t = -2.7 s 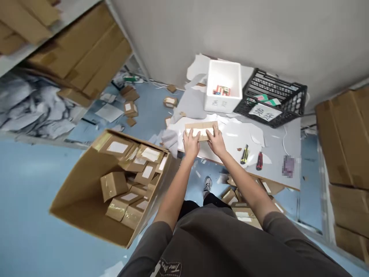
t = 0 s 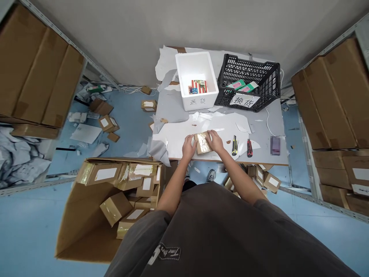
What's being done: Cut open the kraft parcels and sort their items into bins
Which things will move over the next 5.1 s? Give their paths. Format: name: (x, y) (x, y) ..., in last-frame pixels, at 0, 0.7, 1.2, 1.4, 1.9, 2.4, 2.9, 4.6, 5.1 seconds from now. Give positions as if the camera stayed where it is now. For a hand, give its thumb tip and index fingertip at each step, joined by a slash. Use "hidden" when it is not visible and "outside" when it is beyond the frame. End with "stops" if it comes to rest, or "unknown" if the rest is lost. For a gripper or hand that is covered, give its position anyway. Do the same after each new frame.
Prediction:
small taped kraft parcel: (202, 143) (200, 142) (200, 137) (200, 136) (198, 134) (198, 136) (195, 133) stops
yellow and black utility knife: (235, 145) (235, 145) (235, 145) (235, 145) (235, 145) (235, 145) (235, 145) (196, 132) (202, 137)
left hand: (195, 142)/(194, 135) (196, 134)/(196, 128) (197, 152)/(196, 140) (197, 149)/(198, 140) (191, 131)/(189, 124) (195, 141)/(194, 135) (193, 137)/(188, 130) stops
right hand: (208, 138)/(207, 132) (206, 134)/(202, 128) (206, 152)/(203, 141) (206, 149)/(203, 142) (205, 128)/(204, 123) (205, 141)/(201, 135) (202, 138)/(200, 130) (194, 134)/(194, 127) unknown

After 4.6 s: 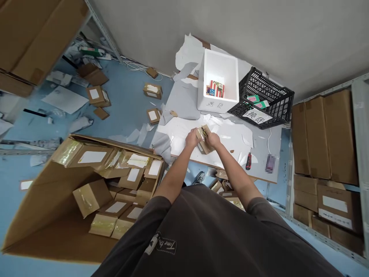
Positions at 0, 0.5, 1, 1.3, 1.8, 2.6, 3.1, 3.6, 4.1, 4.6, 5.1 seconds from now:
yellow and black utility knife: (206, 135) (211, 141) (216, 148) (219, 152) (228, 151) (225, 151) (226, 153) (225, 154) (228, 154) (226, 150) (226, 147)
left hand: (202, 140)/(198, 128) (201, 137)/(198, 128) (201, 137)/(196, 127) (200, 137)/(195, 127) (205, 146)/(211, 142) (207, 151)/(211, 143) (206, 151)/(211, 141) (207, 151)/(210, 136) (209, 144)/(213, 137) (209, 142)/(211, 137) (207, 142)/(209, 138)

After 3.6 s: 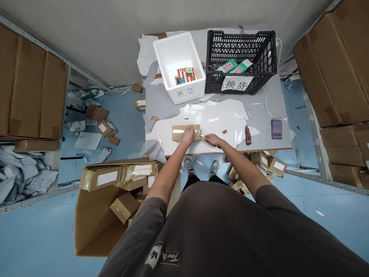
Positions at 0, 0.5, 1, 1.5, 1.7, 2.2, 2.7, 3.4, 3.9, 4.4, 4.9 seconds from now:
yellow and black utility knife: (209, 139) (212, 138) (210, 135) (210, 132) (210, 131) (203, 138) (203, 134) (202, 128) (200, 133) (202, 137) (204, 142)
left hand: (195, 142)/(193, 126) (194, 134)/(196, 126) (193, 132)/(195, 127) (192, 133)/(194, 128) (192, 133)/(194, 128) (184, 133)/(184, 126) (180, 139)/(181, 131) (186, 142)/(187, 132) stops
right hand: (203, 138)/(207, 142) (208, 134)/(210, 140) (205, 134)/(206, 133) (204, 134)/(205, 131) (205, 132)/(206, 130) (194, 137)/(200, 136) unknown

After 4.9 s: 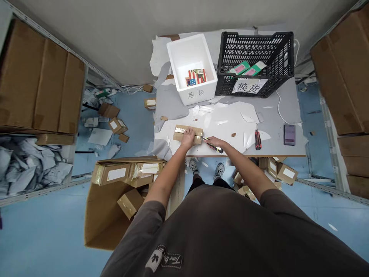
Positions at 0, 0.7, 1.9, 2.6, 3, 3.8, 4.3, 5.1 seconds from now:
yellow and black utility knife: (213, 144) (215, 148) (214, 137) (213, 134) (212, 132) (214, 133) (207, 137) (207, 144)
left hand: (194, 144)/(195, 133) (196, 142)/(195, 134) (197, 136)/(199, 131) (196, 136)/(198, 130) (198, 135)/(197, 130) (198, 134)/(196, 129) (192, 136)/(191, 129) (203, 148)/(189, 135)
right hand: (200, 140)/(207, 143) (204, 145)/(211, 147) (207, 138)/(209, 136) (206, 136)/(207, 134) (206, 135)/(208, 131) (207, 134)/(210, 131) (196, 134)/(203, 135) (200, 140)/(205, 142)

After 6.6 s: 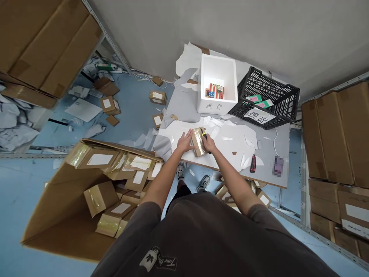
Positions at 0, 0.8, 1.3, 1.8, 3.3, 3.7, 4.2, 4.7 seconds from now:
yellow and black utility knife: (206, 139) (205, 136) (213, 153) hidden (219, 154) (217, 159) (215, 161) (221, 146)
left hand: (197, 149)/(193, 131) (202, 145)/(196, 129) (202, 146)/(196, 128) (200, 145)/(198, 131) (201, 152)/(207, 145) (201, 152)/(206, 144) (199, 152)/(204, 143) (203, 142)/(206, 137)
right hand: (201, 136)/(203, 138) (202, 141)/(202, 136) (205, 152)/(207, 151) unknown

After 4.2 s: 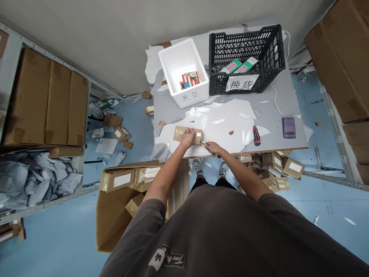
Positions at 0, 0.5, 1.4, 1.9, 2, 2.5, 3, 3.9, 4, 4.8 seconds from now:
yellow and black utility knife: (211, 148) (212, 132) (214, 129) (213, 129) (212, 128) (212, 125) (210, 123) (204, 135) (204, 135) (202, 132)
left hand: (194, 145)/(196, 135) (193, 135)/(195, 129) (195, 128)/(196, 123) (195, 128)/(196, 124) (195, 128)/(196, 124) (195, 129)/(196, 125) (194, 130)/(195, 125) (193, 130)/(191, 125) (190, 130)/(188, 125) (190, 144)/(193, 139)
right hand: (204, 145)/(206, 148) (209, 129)/(208, 132) (208, 130)/(208, 128) (207, 130)/(207, 128) (207, 130)/(207, 128) (207, 128)/(207, 126) (207, 128)/(206, 126) (192, 133)/(200, 132) (194, 130)/(200, 129) (191, 131)/(199, 129)

